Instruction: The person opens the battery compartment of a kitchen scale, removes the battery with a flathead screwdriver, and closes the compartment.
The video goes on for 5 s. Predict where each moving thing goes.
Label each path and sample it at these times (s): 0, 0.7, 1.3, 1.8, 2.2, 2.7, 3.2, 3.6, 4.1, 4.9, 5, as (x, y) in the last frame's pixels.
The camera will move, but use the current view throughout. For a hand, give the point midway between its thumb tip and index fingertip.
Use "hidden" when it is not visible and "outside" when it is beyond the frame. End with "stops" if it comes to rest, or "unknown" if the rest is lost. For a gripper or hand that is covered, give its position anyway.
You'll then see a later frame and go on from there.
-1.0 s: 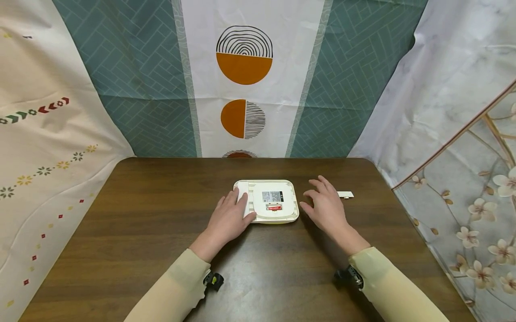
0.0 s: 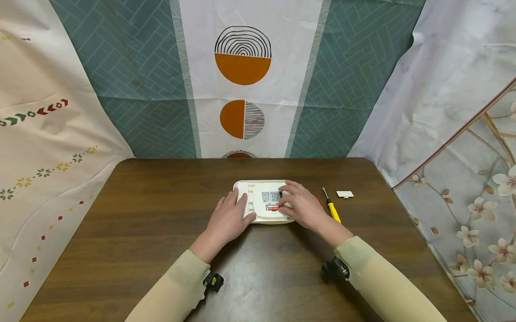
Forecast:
small red battery: (274, 208) (284, 204) (313, 201) (314, 205) stops
right hand: (277, 211) (288, 208) (318, 206) (319, 210) (319, 212) (328, 205) (348, 194) (348, 193) (347, 195) stops

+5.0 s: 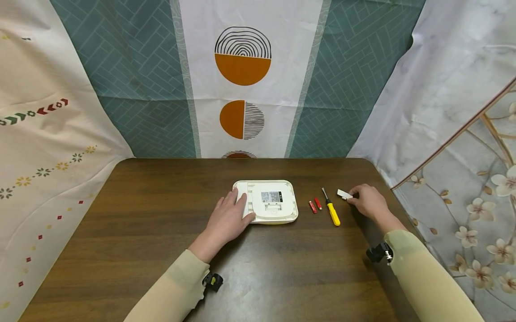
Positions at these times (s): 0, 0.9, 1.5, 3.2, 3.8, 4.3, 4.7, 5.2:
white plastic battery cover: (344, 194) (313, 192) (281, 204) (273, 207) stops
right hand: (347, 199) (317, 196) (287, 205) (278, 209) (278, 209) (276, 210) stops

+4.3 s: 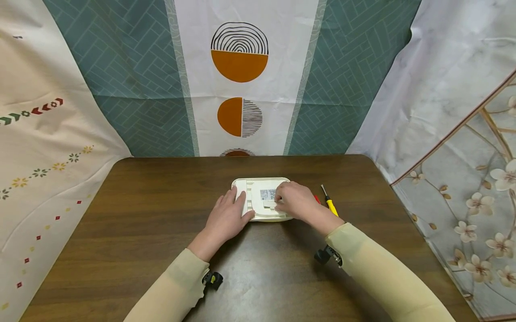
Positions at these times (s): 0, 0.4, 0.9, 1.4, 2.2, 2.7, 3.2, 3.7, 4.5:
yellow and white kitchen scale: (264, 199) (264, 199) (264, 199) (264, 199) (264, 200) (263, 199) (264, 197) (270, 189) (265, 179)
left hand: (246, 203) (245, 204) (246, 203) (246, 204) (250, 209) (246, 210) (248, 209) (252, 198) (243, 184)
right hand: (275, 208) (272, 206) (273, 208) (276, 209) (279, 208) (279, 206) (277, 204) (285, 184) (285, 184)

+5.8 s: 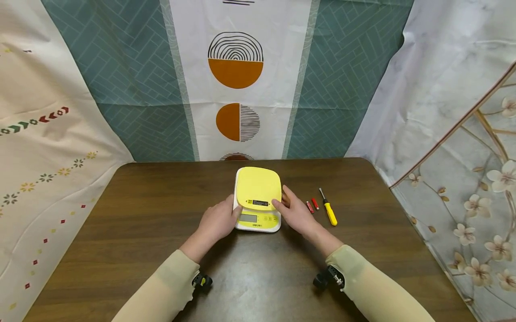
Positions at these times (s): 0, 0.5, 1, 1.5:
left hand: (236, 206) (229, 211) (229, 214) (221, 197)
right hand: (276, 193) (266, 198) (268, 199) (277, 199)

